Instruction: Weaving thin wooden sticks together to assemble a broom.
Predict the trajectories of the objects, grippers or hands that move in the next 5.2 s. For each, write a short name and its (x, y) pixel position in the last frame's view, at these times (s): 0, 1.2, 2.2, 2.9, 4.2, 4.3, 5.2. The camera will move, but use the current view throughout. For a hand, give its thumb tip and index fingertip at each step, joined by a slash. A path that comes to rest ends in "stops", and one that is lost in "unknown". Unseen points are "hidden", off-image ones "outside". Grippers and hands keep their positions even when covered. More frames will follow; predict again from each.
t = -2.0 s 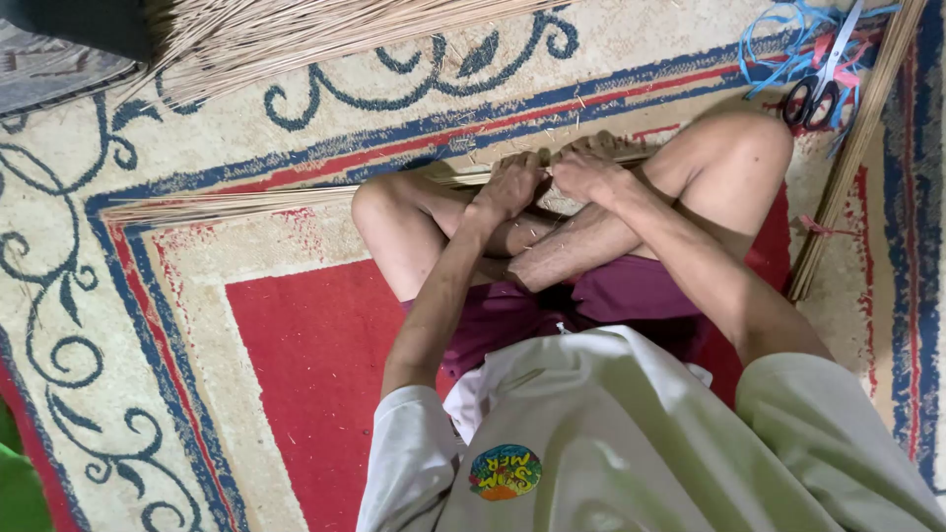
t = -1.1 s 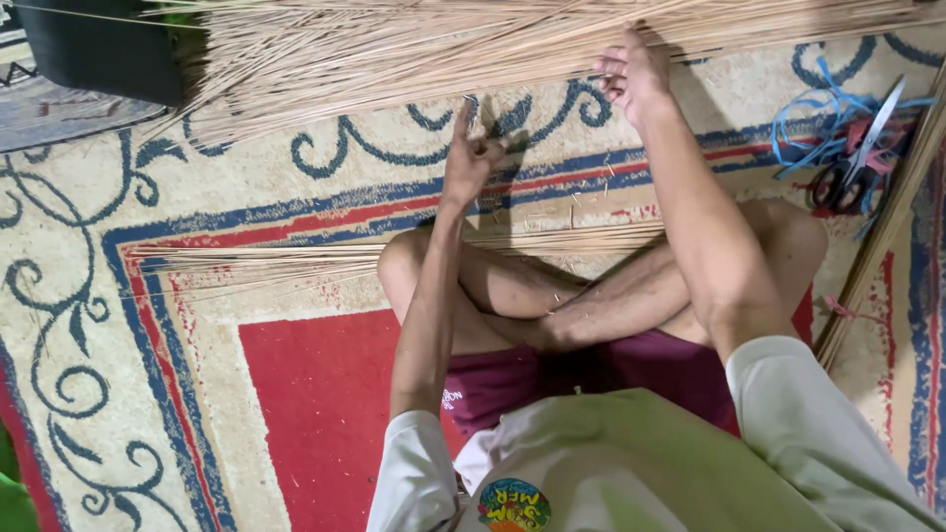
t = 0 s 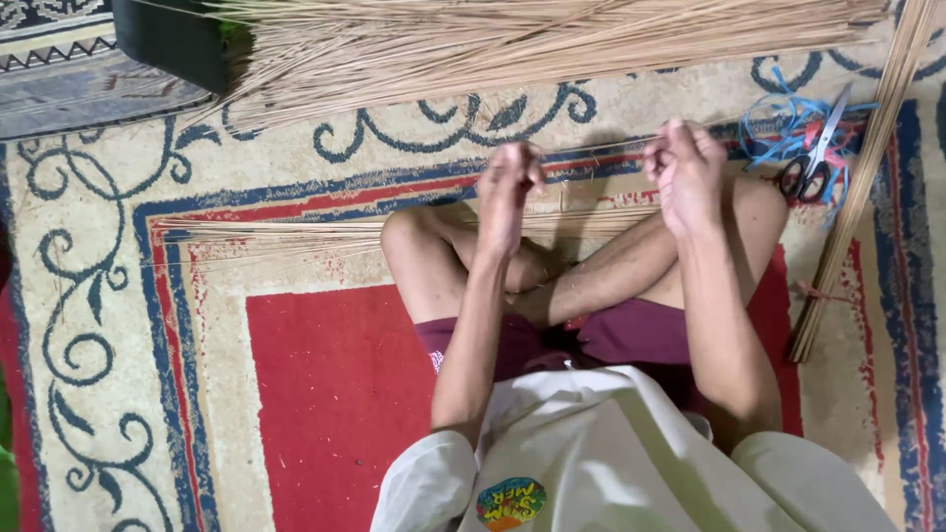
thin wooden stick: (569, 151) (542, 217) (542, 209) (539, 208) (506, 220) stops
left hand: (510, 149)/(541, 154) (506, 225)/(521, 220) (518, 209)/(544, 209) (494, 204)/(524, 208) (497, 216)/(532, 222) (493, 211)/(528, 217) (499, 208)/(534, 226)
right hand: (675, 122)/(661, 131) (586, 206)/(567, 219) (589, 203)/(568, 172) (595, 200)/(578, 177) (606, 196)/(590, 176) (597, 206)/(582, 188) (604, 196)/(589, 175)

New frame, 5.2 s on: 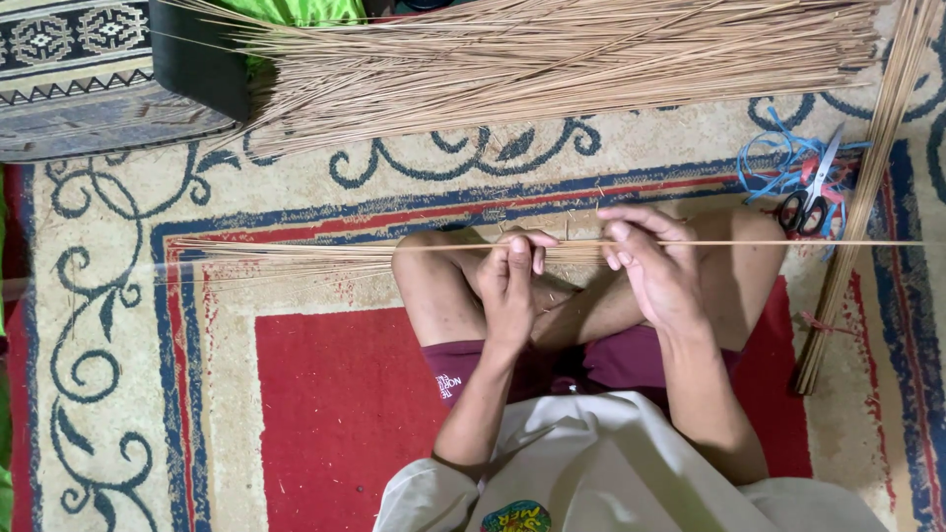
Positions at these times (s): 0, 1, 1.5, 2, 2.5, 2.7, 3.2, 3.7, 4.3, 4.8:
thin wooden stick: (517, 245) (524, 238) (527, 244) (521, 253) (511, 247) (512, 249) (515, 264) (518, 258) stops
left hand: (515, 235)/(547, 253) (496, 232)/(531, 234) (488, 238)/(520, 243) (515, 248)/(551, 238) (480, 253)/(519, 235) (476, 248)/(509, 244) (558, 262)/(537, 252) (536, 249)/(531, 248) (560, 254)/(543, 235) (510, 246)/(529, 252)
right hand: (614, 227)/(600, 208) (638, 213)/(624, 194) (637, 220)/(619, 207) (632, 223)/(617, 204) (662, 217)/(651, 196) (668, 220)/(656, 201) (602, 244)/(588, 246) (595, 245)/(584, 249) (604, 238)/(590, 245) (597, 261)/(585, 239)

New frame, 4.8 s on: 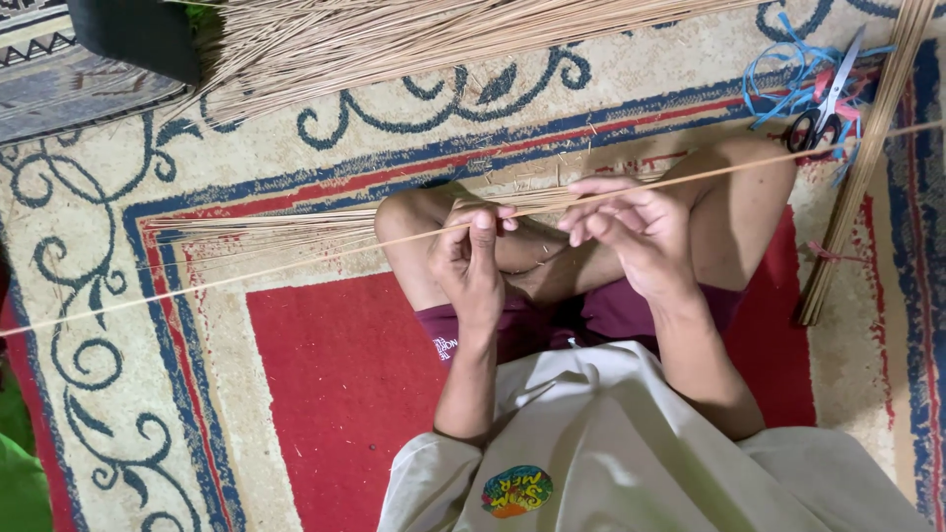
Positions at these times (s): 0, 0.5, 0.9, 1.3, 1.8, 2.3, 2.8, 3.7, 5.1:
thin wooden stick: (503, 217) (510, 209) (479, 214) (448, 214) (386, 217) (370, 213) (359, 221) (338, 226) (345, 240)
left hand: (486, 208)/(509, 213) (486, 203)/(522, 209) (513, 198)/(548, 201) (511, 196)/(549, 201) (494, 194)/(532, 192) (495, 197)/(524, 204) (467, 200)/(499, 205) (476, 200)/(506, 209) (467, 205)/(499, 209)
right hand: (584, 216)/(570, 192) (636, 174)/(610, 143) (611, 192)/(590, 166) (602, 195)/(586, 171) (628, 164)/(602, 150) (601, 197)/(581, 192) (601, 201)/(579, 196) (620, 192)/(610, 192) (606, 205)/(602, 179)

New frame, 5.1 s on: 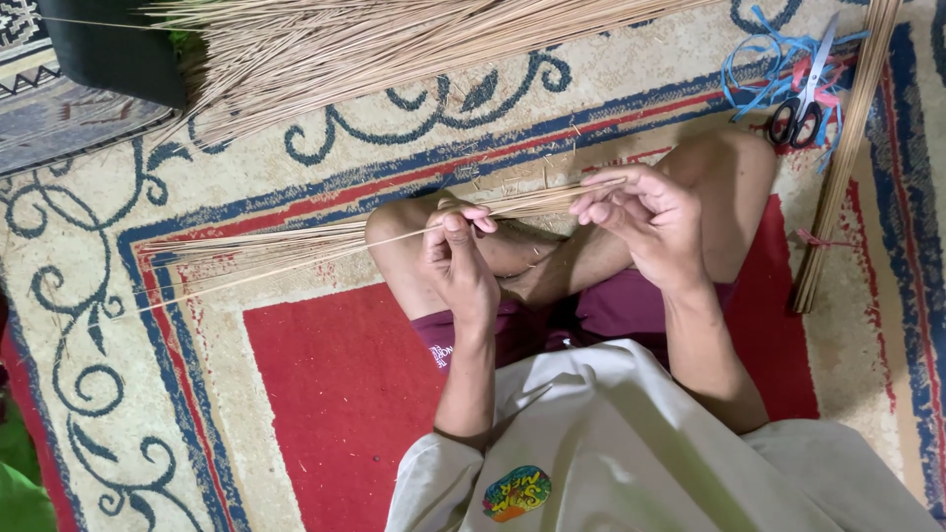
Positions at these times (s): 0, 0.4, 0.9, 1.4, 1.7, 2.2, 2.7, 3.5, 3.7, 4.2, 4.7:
thin wooden stick: (333, 254) (340, 249) (351, 231) (331, 218) (352, 185) (396, 116) (408, 100) (431, 127) stops
thin wooden stick: hidden hidden hidden hidden hidden hidden hidden hidden hidden (444, 139) (447, 167)
left hand: (451, 213)/(483, 215) (474, 206)/(498, 221) (484, 195)/(510, 209) (474, 191)/(493, 203) (511, 163)/(521, 157) (407, 123)/(417, 123) (418, 124)/(423, 137) (410, 101)/(425, 105) (413, 97)/(422, 98) (324, 158)/(347, 129) (388, 175)/(425, 151)
right hand: (588, 206)/(584, 180) (591, 201)/(588, 166) (557, 203)/(560, 186) (607, 166)/(576, 169) (582, 153)/(575, 154) (644, 61)/(649, 62) (624, 68)/(679, 17) outside outside (741, 20)/(722, 33) (662, 73)/(646, 90)

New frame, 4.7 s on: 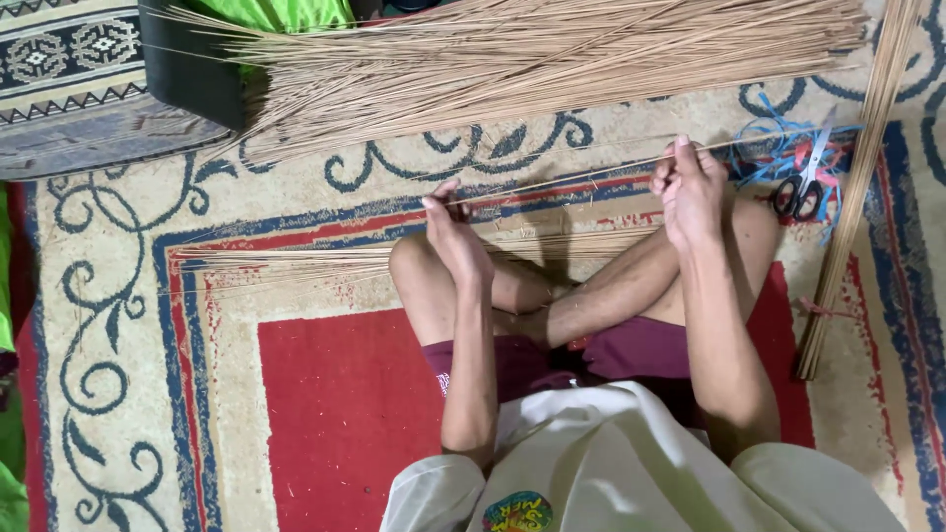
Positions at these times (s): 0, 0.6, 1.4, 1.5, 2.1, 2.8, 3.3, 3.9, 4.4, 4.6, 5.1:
thin wooden stick: (480, 198) (506, 207) (536, 228) (537, 232) (546, 223) (539, 224) (525, 232) (510, 234) (501, 242) (504, 241) (496, 239)
left hand: (427, 199)/(462, 182) (457, 220)/(480, 207) (485, 232)/(515, 227) (498, 231)/(525, 227) (492, 224)/(523, 221) (500, 220)/(531, 227) (475, 224)/(509, 225) (487, 231)/(519, 237) stops
right hand: (679, 136)/(665, 149) (655, 158)/(643, 167) (605, 207)/(593, 185) (595, 219)/(589, 194) (613, 207)/(605, 186) (620, 207)/(609, 182) (623, 207)/(612, 182) (643, 213)/(622, 185) (619, 222)/(610, 198) (629, 211)/(618, 190) (638, 206)/(642, 176)

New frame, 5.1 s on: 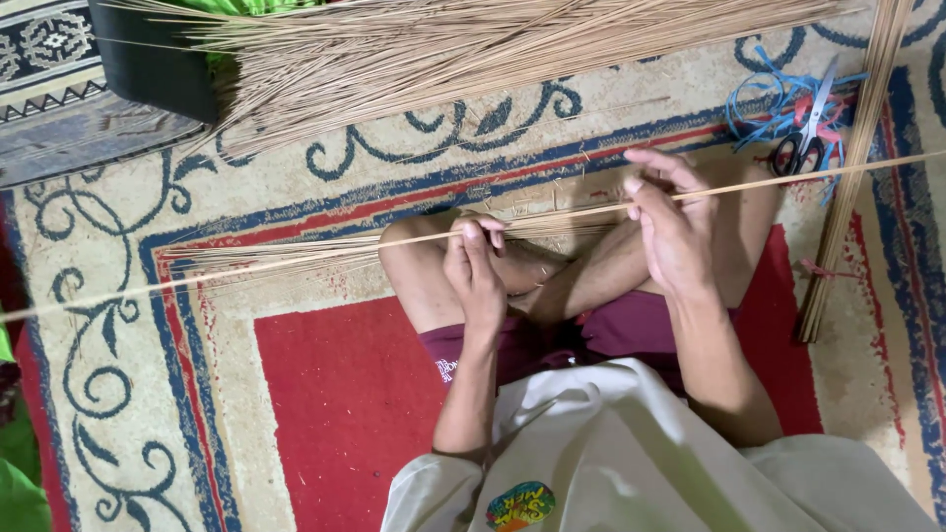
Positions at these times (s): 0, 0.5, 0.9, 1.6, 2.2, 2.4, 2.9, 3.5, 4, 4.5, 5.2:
thin wooden stick: (480, 229) (468, 225) (438, 229) (396, 253) (412, 250) (412, 250) (401, 235) (367, 245) (347, 248) (349, 234) (345, 253)
left hand: (466, 222)/(501, 230) (464, 218)/(503, 222) (458, 218)/(494, 219) (464, 221)/(504, 223) (508, 222)/(544, 222) (522, 219)/(561, 218) (477, 221)/(513, 223) (498, 220)/(530, 222) (479, 222)/(510, 222) (461, 221)/(494, 226) (501, 224)/(518, 227)
right hand: (627, 184)/(629, 151) (621, 179)/(611, 151) (612, 178)/(602, 156) (635, 182)/(601, 205) (608, 197)/(587, 187) (617, 195)/(586, 201) (618, 207)/(591, 206) (619, 205)/(607, 203) (638, 196)/(611, 218) (618, 209)/(596, 221) (618, 210)/(593, 222)

